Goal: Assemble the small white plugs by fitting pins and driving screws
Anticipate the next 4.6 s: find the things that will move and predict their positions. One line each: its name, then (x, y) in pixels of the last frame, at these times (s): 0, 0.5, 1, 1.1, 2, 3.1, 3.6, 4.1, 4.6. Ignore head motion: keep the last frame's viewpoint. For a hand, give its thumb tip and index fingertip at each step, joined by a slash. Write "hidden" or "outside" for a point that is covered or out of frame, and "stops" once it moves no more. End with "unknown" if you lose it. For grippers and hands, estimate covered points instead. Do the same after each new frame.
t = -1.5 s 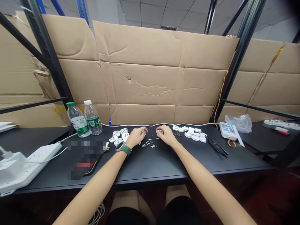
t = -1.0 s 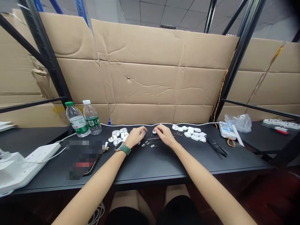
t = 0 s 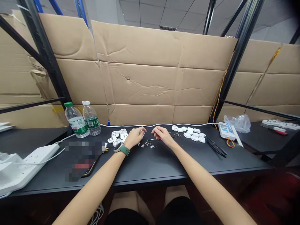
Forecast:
right hand: (155, 129)/(153, 134) (154, 130)/(153, 134) (154, 130)/(152, 134) (154, 130)/(152, 134) (154, 130)/(152, 134) (155, 137)/(151, 138) (156, 136)/(155, 139) stops

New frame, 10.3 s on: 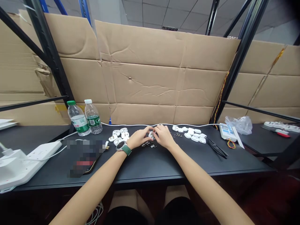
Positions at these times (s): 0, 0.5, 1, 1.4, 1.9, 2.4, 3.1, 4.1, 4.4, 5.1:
white plug base: (151, 134) (151, 134) (151, 134) (148, 131) (142, 129) (144, 131) stops
red-handled screwdriver: hidden hidden hidden (157, 139) (158, 135) (158, 127) stops
left hand: (153, 139)/(155, 130) (153, 139)/(154, 130) (153, 140)/(154, 131) (151, 135)/(150, 129) (146, 131)/(143, 127) (148, 135)/(145, 130) (149, 136)/(147, 131) stops
right hand: (154, 132)/(154, 133) (155, 133)/(154, 133) (154, 133)/(154, 133) (161, 134)/(159, 134) (162, 134)/(161, 134) (161, 126)/(158, 127) (163, 126)/(159, 126) (162, 126)/(159, 127) (162, 127)/(158, 127) (160, 128)/(160, 130)

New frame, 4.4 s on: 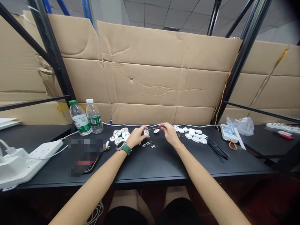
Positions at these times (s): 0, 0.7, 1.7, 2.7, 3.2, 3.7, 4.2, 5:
red-handled screwdriver: (160, 127) (160, 128) (160, 131) (160, 131) (159, 131) (160, 132) (159, 133) (159, 130)
right hand: (163, 127)/(159, 128) (160, 128)/(161, 130) (159, 130)/(163, 136) (160, 131)/(160, 136) (157, 133)/(159, 132) (160, 131)/(159, 133) (159, 130)/(159, 136) (159, 130)/(158, 131)

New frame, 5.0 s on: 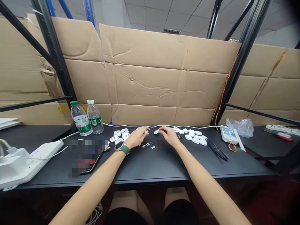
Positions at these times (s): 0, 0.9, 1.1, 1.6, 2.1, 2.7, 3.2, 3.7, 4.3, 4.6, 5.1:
right hand: (159, 131)/(158, 132) (158, 132)/(157, 133) (158, 132)/(157, 134) (158, 133)/(158, 132) (158, 132)/(157, 135) (161, 133)/(160, 136) (158, 134)/(160, 131) (158, 132)/(157, 130) (159, 132)/(160, 138) stops

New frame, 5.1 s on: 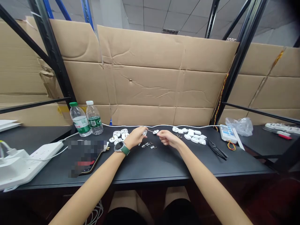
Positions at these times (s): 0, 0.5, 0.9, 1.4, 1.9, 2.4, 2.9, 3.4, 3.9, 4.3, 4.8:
white plug base: (124, 131) (124, 131) (124, 131) (124, 131) (124, 131) (124, 131) (133, 132) (141, 134) (141, 134) (142, 135) (144, 136)
left hand: (146, 136)/(149, 131) (146, 137)/(149, 132) (146, 136)/(150, 131) (146, 136)/(150, 131) (149, 134)/(149, 128) (143, 133)/(145, 127) (133, 131)/(133, 132) (137, 133)/(143, 128) (140, 136)/(144, 132) (142, 138)/(145, 133) (126, 130)/(128, 128)

